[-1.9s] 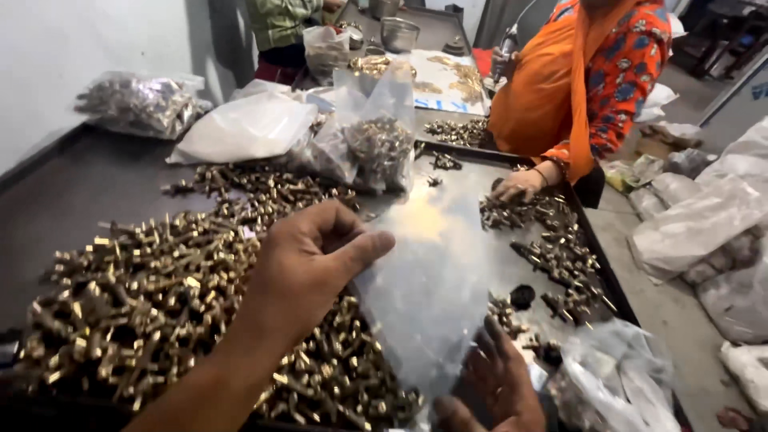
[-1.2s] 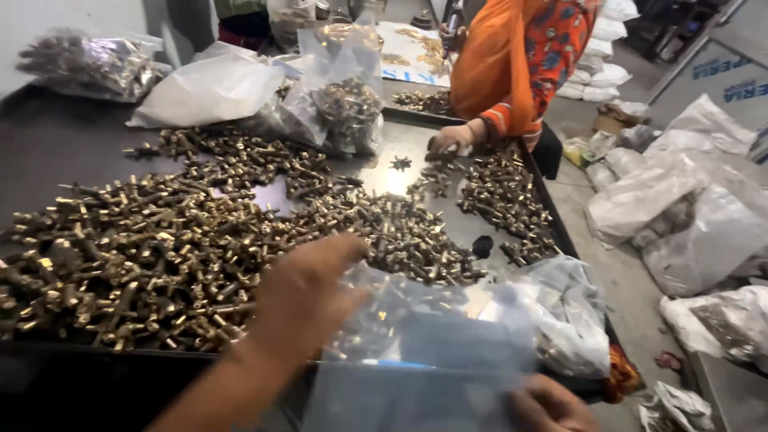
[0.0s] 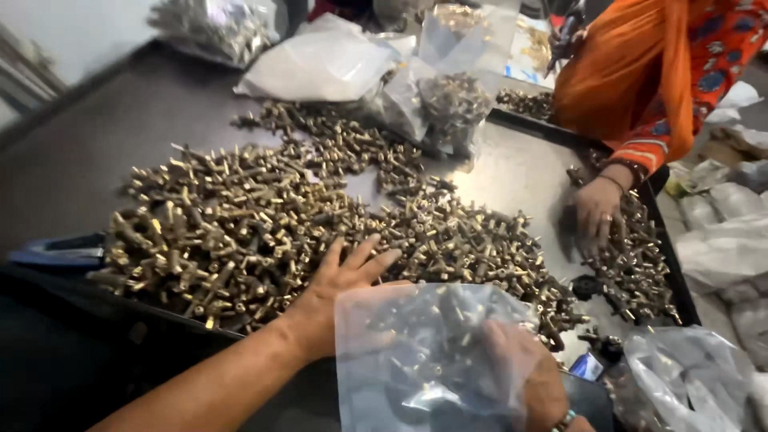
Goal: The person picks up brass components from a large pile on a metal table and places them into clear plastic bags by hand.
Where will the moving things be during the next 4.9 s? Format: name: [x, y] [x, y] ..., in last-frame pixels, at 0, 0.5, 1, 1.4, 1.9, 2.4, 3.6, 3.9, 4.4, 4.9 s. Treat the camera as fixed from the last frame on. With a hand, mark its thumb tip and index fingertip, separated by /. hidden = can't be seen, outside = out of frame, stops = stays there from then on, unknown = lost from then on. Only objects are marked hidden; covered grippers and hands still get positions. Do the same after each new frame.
clear plastic bag: [432, 358] [336, 304] [341, 232] [536, 373] outside hidden [580, 343] [565, 336] [569, 334] [618, 317]
left hand: [399, 338]/[413, 286] [339, 283]/[367, 236] [301, 257]/[291, 196] [390, 344]/[389, 328] [376, 343]/[373, 333] [427, 288]/[428, 254] [372, 295]/[375, 269] [350, 286]/[350, 271] [338, 287]/[347, 250] [395, 330]/[383, 256]
right hand: [490, 365]/[491, 335] [367, 276]/[385, 262] [440, 184]/[428, 174] [645, 379]/[640, 349] outside unknown

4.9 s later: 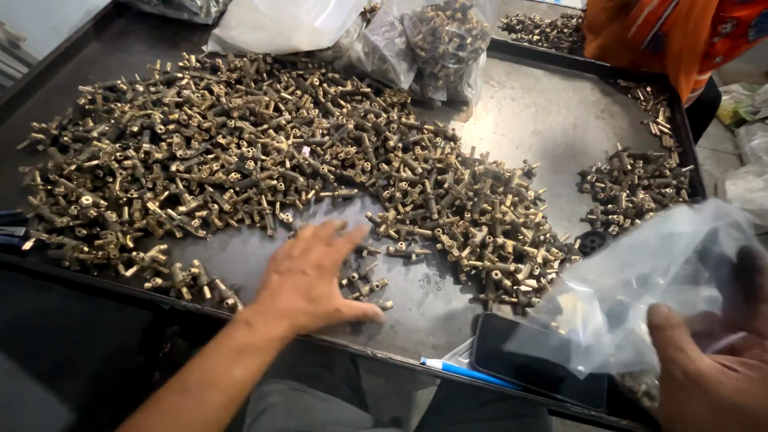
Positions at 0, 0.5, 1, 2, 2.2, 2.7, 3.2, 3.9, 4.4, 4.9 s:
clear plastic bag: [636, 288] [519, 289] [468, 233] [492, 275] [496, 272] [492, 272] [496, 270] [498, 267] [498, 268] [505, 265]
handful of brass components: [362, 282] [371, 273] [465, 285] hidden hidden hidden hidden hidden hidden hidden
handful of brass components: hidden hidden hidden hidden [407, 334] [407, 334] [407, 334] [407, 334] [415, 319] [387, 293]
left hand: [376, 307]/[362, 225] [384, 286]/[375, 260] [495, 275]/[498, 243] [326, 256]/[315, 221] [305, 256]/[301, 220] [284, 263]/[299, 229] [319, 289]/[327, 248] [352, 310]/[355, 245] [421, 349]/[421, 287] [397, 326]/[406, 271]
right hand: [645, 308]/[718, 253] [546, 313]/[590, 249] [483, 317]/[516, 223] [530, 287]/[581, 219] [536, 290]/[585, 224] [535, 290]/[582, 226] [537, 288]/[582, 224] [538, 287]/[581, 226] [542, 290]/[581, 228] [543, 289]/[586, 221]

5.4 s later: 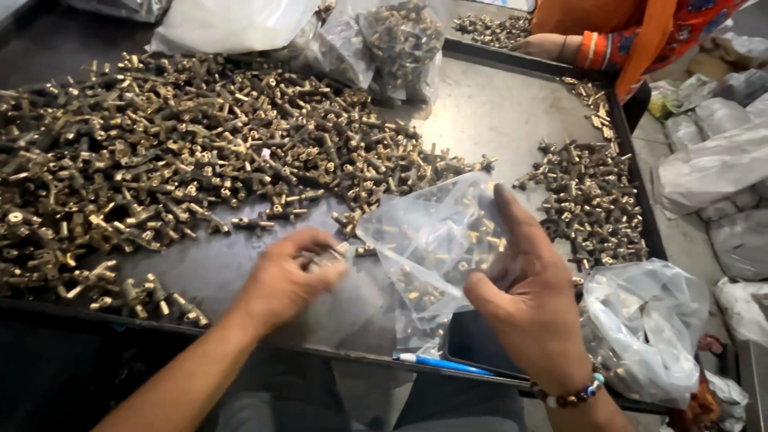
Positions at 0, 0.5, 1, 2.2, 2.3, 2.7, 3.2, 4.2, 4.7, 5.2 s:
clear plastic bag: [434, 250] [440, 255] [437, 264] [440, 260] [439, 259] [438, 259] [438, 261] [441, 261] [444, 261] [437, 253]
handful of brass components: [319, 258] [449, 245] hidden hidden hidden hidden hidden hidden hidden hidden
handful of brass components: hidden hidden hidden [296, 288] [296, 288] [296, 288] [296, 288] [296, 288] [313, 287] [287, 233]
left hand: [348, 280]/[342, 257] [445, 234]/[448, 184] [140, 303]/[116, 234] [234, 266]/[233, 245] [220, 263]/[216, 244] [239, 262]/[231, 252] [320, 300]/[326, 270] [288, 309]/[322, 224] [332, 334]/[362, 284] [345, 255]/[336, 243]
right hand: [470, 275]/[505, 193] [460, 269]/[496, 187] [471, 278]/[509, 203] [471, 276]/[502, 204] [471, 276]/[501, 204] [470, 278]/[498, 208] [473, 280]/[499, 209] [475, 281]/[503, 211] [477, 280]/[504, 209] [473, 276]/[499, 201]

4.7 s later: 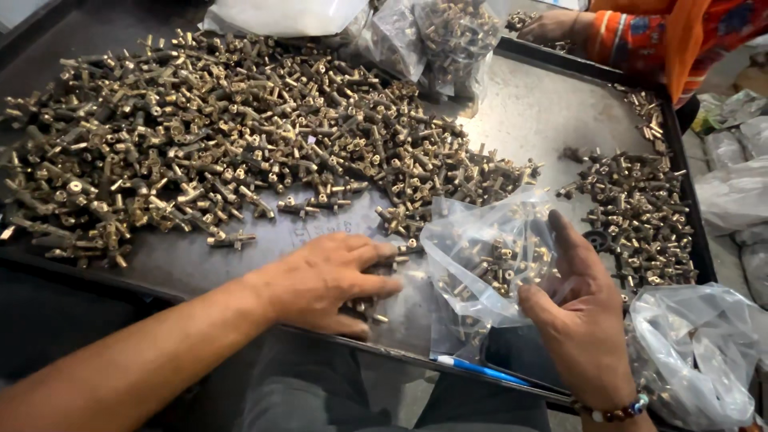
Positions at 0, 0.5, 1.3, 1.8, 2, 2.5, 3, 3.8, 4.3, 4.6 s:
clear plastic bag: [486, 264] [480, 254] [485, 242] [469, 250] [473, 257] [470, 257] [467, 259] [469, 263] [473, 259] [468, 255]
handful of brass components: [366, 288] [353, 231] hidden hidden hidden hidden hidden hidden hidden hidden
handful of brass components: hidden hidden hidden [334, 248] [323, 277] [323, 277] [323, 277] [323, 277] [372, 297] [374, 303]
left hand: [363, 331]/[397, 282] [384, 251]/[375, 238] [283, 193]/[263, 149] [264, 262]/[256, 191] [238, 274]/[244, 220] [292, 294]/[322, 240] [289, 287]/[307, 250] [322, 318]/[370, 243] [338, 322]/[369, 297] [340, 315]/[359, 297]
right hand: [522, 286]/[556, 213] [519, 282]/[552, 204] [504, 282]/[542, 197] [481, 286]/[508, 211] [486, 288]/[519, 212] [486, 291]/[514, 217] [483, 291]/[505, 218] [483, 293]/[506, 221] [489, 292]/[510, 218] [493, 290]/[518, 215]

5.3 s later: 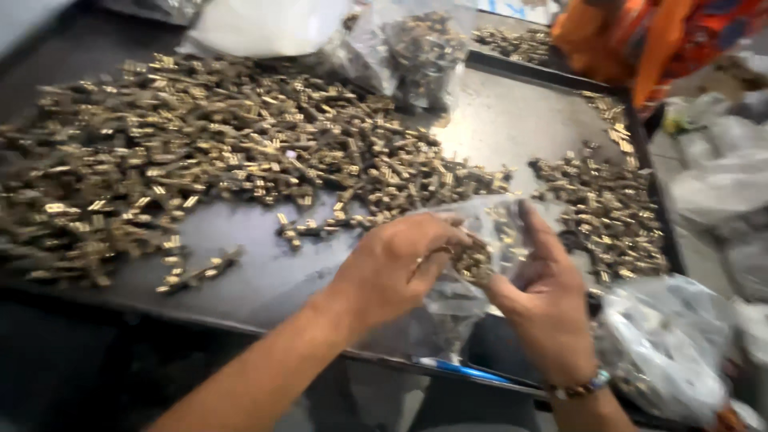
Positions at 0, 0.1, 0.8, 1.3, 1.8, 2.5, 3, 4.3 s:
clear plastic bag: [474, 258] [467, 268] [461, 274] [459, 275] [465, 273] [460, 274] [458, 276] [457, 265]
handful of brass components: hidden hidden [300, 273] [300, 273] [300, 273] [300, 273] [300, 273] [326, 235]
left hand: [435, 258]/[453, 236] [374, 255]/[386, 228] [210, 280]/[208, 250] [277, 273]/[274, 249] [347, 277]/[341, 238] [259, 256]/[265, 238] [271, 269]/[289, 239] [356, 216]/[356, 214]
right hand: [493, 282]/[524, 210] [495, 280]/[528, 209] [490, 292]/[517, 226] [490, 296]/[512, 228] [496, 295]/[518, 227] [487, 297]/[508, 229] [489, 300]/[509, 231] [486, 289]/[513, 217]

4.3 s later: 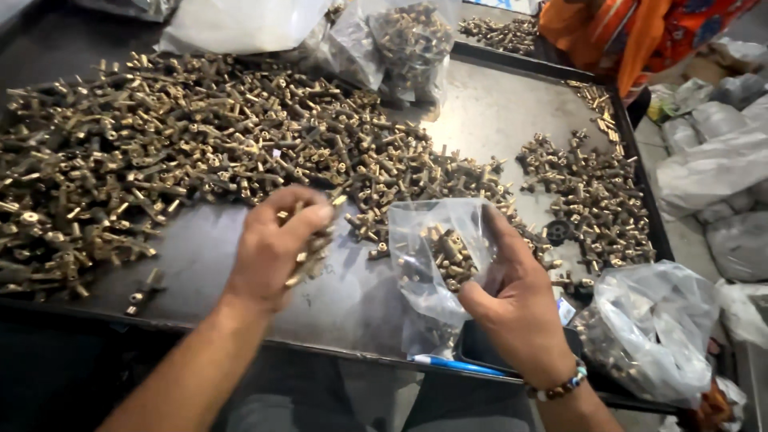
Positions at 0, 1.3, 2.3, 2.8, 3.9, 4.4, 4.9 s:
clear plastic bag: [442, 262] [457, 265] [422, 271] [422, 278] [428, 278] [423, 276] [423, 273]
handful of brass components: [308, 238] [437, 248] hidden hidden hidden hidden hidden
handful of brass components: hidden hidden [98, 265] [277, 290] [277, 290] [290, 291] [314, 291]
left hand: [338, 217]/[339, 215] [428, 264]/[428, 237] [148, 282]/[114, 231] [176, 293]/[173, 260] [232, 251]/[228, 225] [285, 286]/[290, 251] [337, 297]/[324, 280]
right hand: [470, 285]/[494, 212] [483, 280]/[505, 212] [473, 293]/[501, 215] [473, 301]/[498, 224] [475, 302]/[494, 225] [474, 303]/[495, 229] [474, 298]/[495, 218]

